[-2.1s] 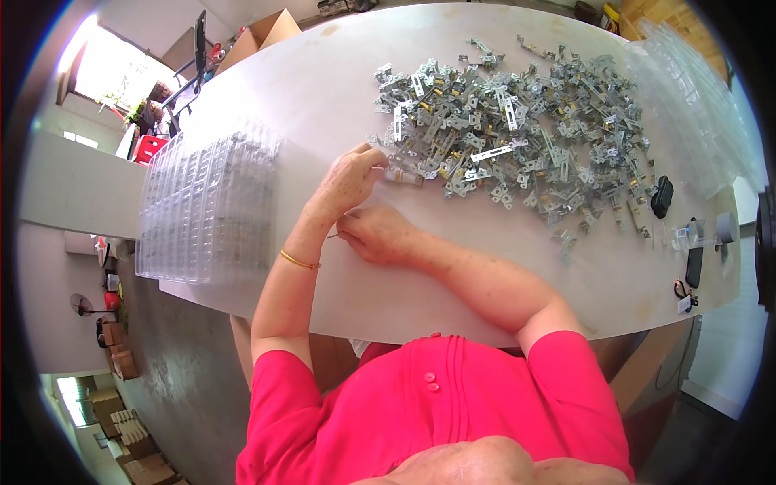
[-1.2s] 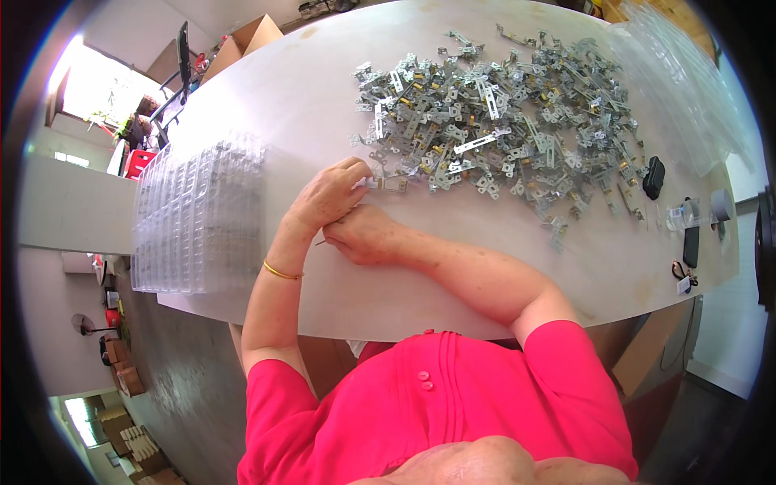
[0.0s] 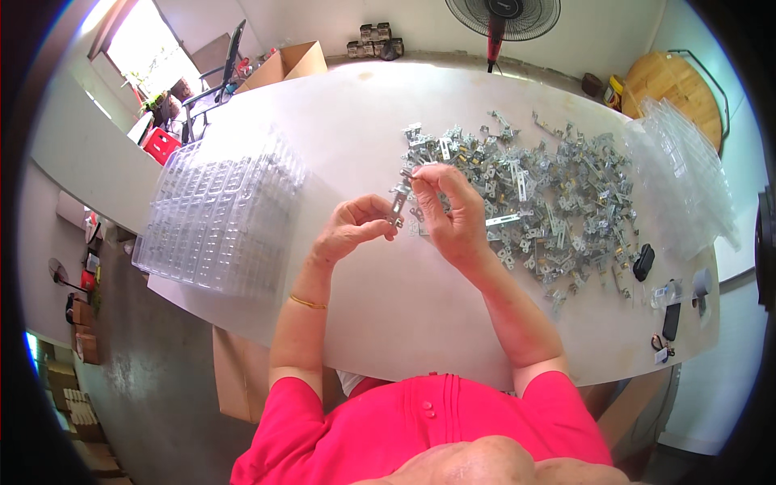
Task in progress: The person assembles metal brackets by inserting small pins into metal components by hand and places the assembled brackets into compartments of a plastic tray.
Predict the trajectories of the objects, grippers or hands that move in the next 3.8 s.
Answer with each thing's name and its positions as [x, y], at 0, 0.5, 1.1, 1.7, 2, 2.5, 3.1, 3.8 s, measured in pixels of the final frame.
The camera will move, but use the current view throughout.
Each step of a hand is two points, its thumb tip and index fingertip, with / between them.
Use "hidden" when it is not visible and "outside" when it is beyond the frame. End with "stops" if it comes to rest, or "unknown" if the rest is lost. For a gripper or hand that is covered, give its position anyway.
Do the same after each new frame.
slotted metal bracket with brass piece: [399, 202] [423, 191] [396, 201] [419, 193] [414, 181] [426, 182] [401, 191] [421, 189]
thin metal pin: [410, 177] [435, 167] [420, 177] [424, 182] [424, 178] [432, 171] [428, 175] [428, 180]
left hand: [389, 223]/[394, 214] [428, 204]/[428, 177] [390, 174]/[417, 183] [411, 180]/[427, 191] [420, 182]/[426, 182] [426, 194]/[426, 192] [392, 170]/[417, 177] [412, 182]/[423, 186]
right hand: [420, 184]/[422, 179] [441, 174]/[442, 171] [434, 184]/[435, 184] [434, 188]/[437, 182] [433, 187]/[437, 177] [439, 178]/[441, 170] [439, 182]/[443, 181] [442, 184]/[436, 183]

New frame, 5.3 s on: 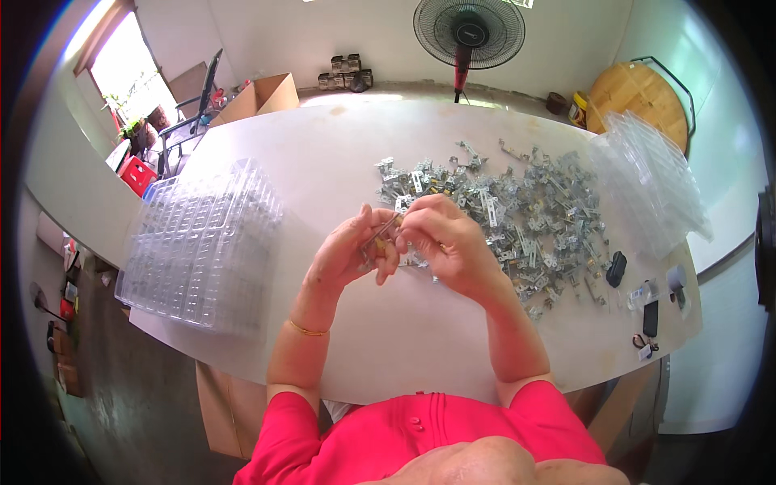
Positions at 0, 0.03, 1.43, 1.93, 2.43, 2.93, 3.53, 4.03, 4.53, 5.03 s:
slotted metal bracket with brass piece: [381, 234] [380, 231] [379, 222] [392, 219] [400, 222] [381, 227] [396, 228] [404, 219] [401, 225] [417, 233]
thin metal pin: hidden hidden [386, 225] [389, 224] [412, 208] [396, 213] [407, 220] [402, 212] [403, 216] [422, 200]
left hand: [373, 212]/[400, 221] [372, 210]/[402, 218] [382, 215]/[388, 223] [393, 227]/[388, 219] [399, 223]/[396, 225] [384, 210]/[392, 228] [385, 231]/[389, 221] [400, 239]/[400, 235] [398, 227]/[397, 220] [397, 248]/[410, 230]
right hand: [408, 235]/[408, 231] [412, 229]/[411, 225] [394, 231]/[397, 231] [397, 232]/[401, 220] [414, 219]/[416, 213] [408, 222]/[409, 219] [409, 224]/[408, 218] [414, 214]/[413, 210] [414, 218]/[416, 216] [434, 205]/[432, 202]

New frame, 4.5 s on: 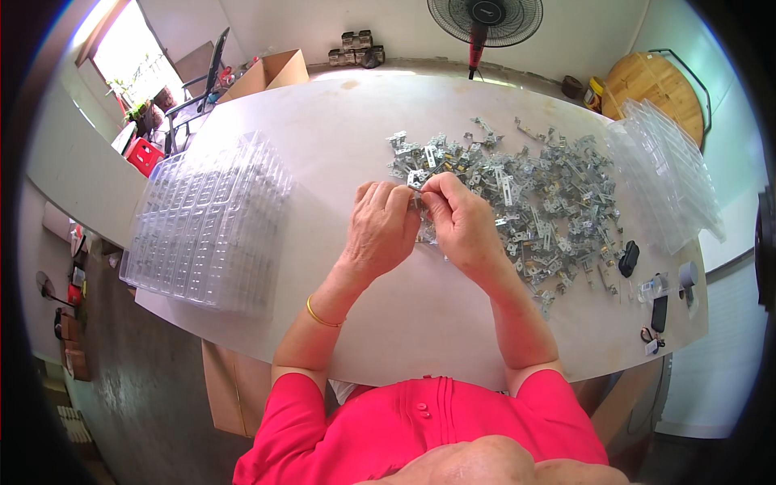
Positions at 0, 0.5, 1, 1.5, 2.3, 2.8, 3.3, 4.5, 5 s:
slotted metal bracket with brass piece: [415, 201] [431, 209] [414, 178] [415, 190] [421, 217] [388, 236] [181, 176] [177, 172] [174, 175]
thin metal pin: [417, 192] [438, 176] [423, 185] [421, 191] [434, 182] [394, 210] [325, 311] [312, 369] [312, 371]
left hand: [411, 203]/[411, 195] [411, 225]/[424, 207] [407, 202]/[407, 176] [412, 213]/[405, 183] [415, 240]/[423, 215] [383, 260]/[372, 250] [178, 207]/[176, 202] [171, 182]/[165, 182] [169, 184]/[167, 186]
right hand: [429, 194]/[432, 192] [450, 181]/[449, 178] [436, 194]/[439, 189] [430, 201]/[434, 200] [445, 187]/[439, 185] [404, 213]/[400, 212] [337, 312]/[334, 309] [321, 368]/[319, 364] [322, 370]/[319, 365]

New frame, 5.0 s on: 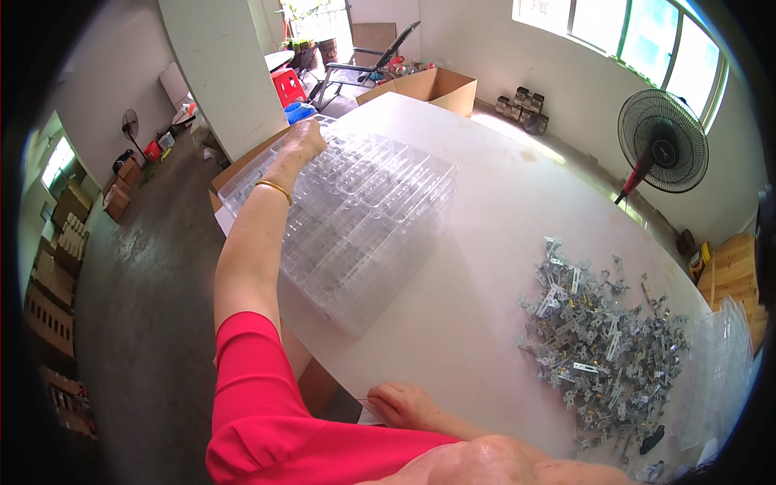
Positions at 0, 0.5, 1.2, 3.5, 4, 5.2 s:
thin metal pin: [363, 399] [360, 398] [507, 352] hidden hidden [464, 415]
left hand: [317, 139]/[314, 139] [316, 136]/[313, 136] [457, 328]/[458, 316] [488, 360]/[489, 357] [485, 362]/[485, 362] [469, 356]/[468, 356]
right hand: [372, 404]/[373, 398] [373, 401]/[373, 396] [499, 368]/[495, 362] unknown

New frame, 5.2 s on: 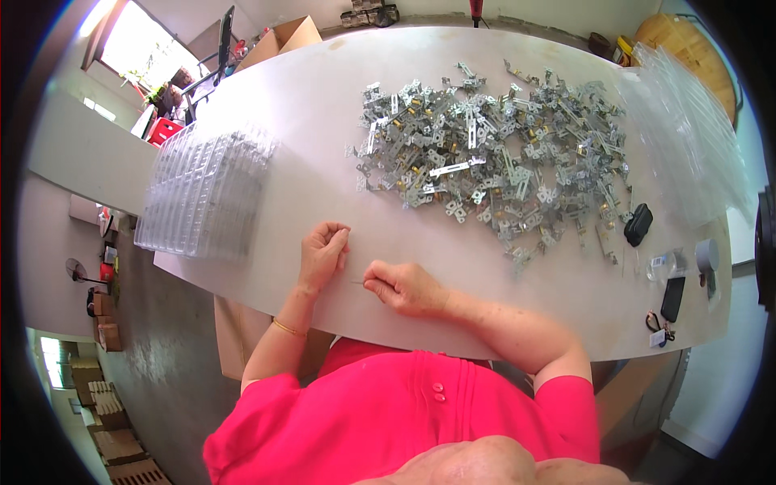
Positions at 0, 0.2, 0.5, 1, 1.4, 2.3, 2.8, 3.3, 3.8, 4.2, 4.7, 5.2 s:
slotted metal bracket with brass piece: hidden hidden hidden [380, 150] [379, 150] [362, 142] [361, 139] [378, 132] [385, 137] [396, 136] [364, 139] [370, 139]
thin metal pin: [358, 283] [357, 284] [360, 282] [365, 283] [364, 283] [365, 281] [366, 257] [399, 111] [400, 128] [403, 132] [413, 116] [400, 127]
left hand: [343, 229]/[347, 229] [335, 190]/[338, 192] [361, 143]/[356, 142] [378, 146]/[369, 146] [376, 145]/[373, 149] [361, 146]/[355, 151] [354, 133]/[360, 139] [372, 129]/[381, 135] [375, 135]/[380, 140] [394, 140]/[385, 146] [365, 118]/[369, 136] [366, 119]/[371, 136]
right hand: [368, 287]/[369, 282] [368, 289]/[370, 285] [372, 289]/[373, 285] [376, 289]/[377, 285] [374, 290]/[375, 284] [374, 289]/[374, 283] [373, 265]/[374, 262] [407, 124]/[411, 126] [411, 132]/[417, 130] [410, 136]/[416, 134] [420, 121]/[425, 124] [409, 129]/[414, 133]

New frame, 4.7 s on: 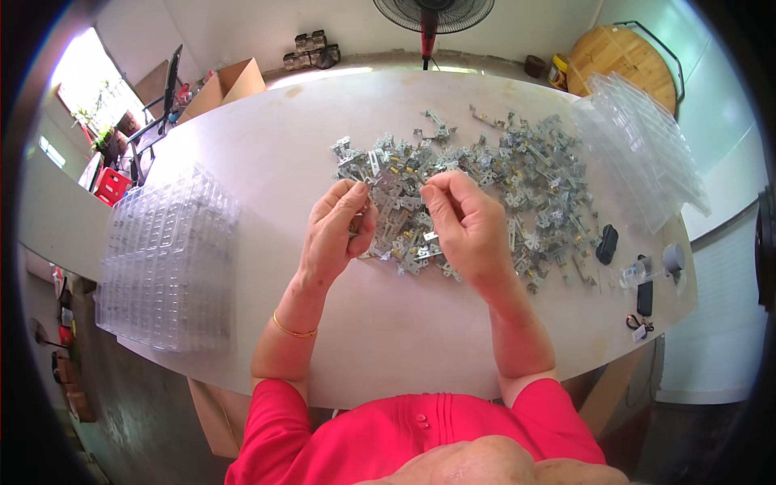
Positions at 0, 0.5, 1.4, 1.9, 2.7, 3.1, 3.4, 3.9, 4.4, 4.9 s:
slotted metal bracket with brass piece: [361, 209] [367, 208] [409, 216] [383, 217] [375, 213] [381, 207] [390, 207] [365, 208] [377, 204] [401, 212]
thin metal pin: [420, 184] [405, 196] hidden hidden [395, 199] [397, 202] [394, 202] [408, 188] [400, 198] [404, 203]
left hand: [361, 184]/[365, 205] [363, 186]/[368, 205] [403, 218]/[395, 231] [367, 188]/[393, 211] [367, 190]/[388, 214] [380, 198]/[382, 224] [395, 210]/[377, 226] [368, 195]/[374, 223] [368, 197]/[373, 224] [403, 223]/[384, 233]
right hand: [429, 190]/[433, 193] [416, 198]/[420, 202] [428, 189]/[423, 198] [417, 210]/[417, 208] [409, 199]/[409, 204] [407, 206]/[412, 206] [405, 207]/[408, 202] [420, 193]/[423, 192] [412, 203]/[415, 201] [416, 203]/[408, 208]

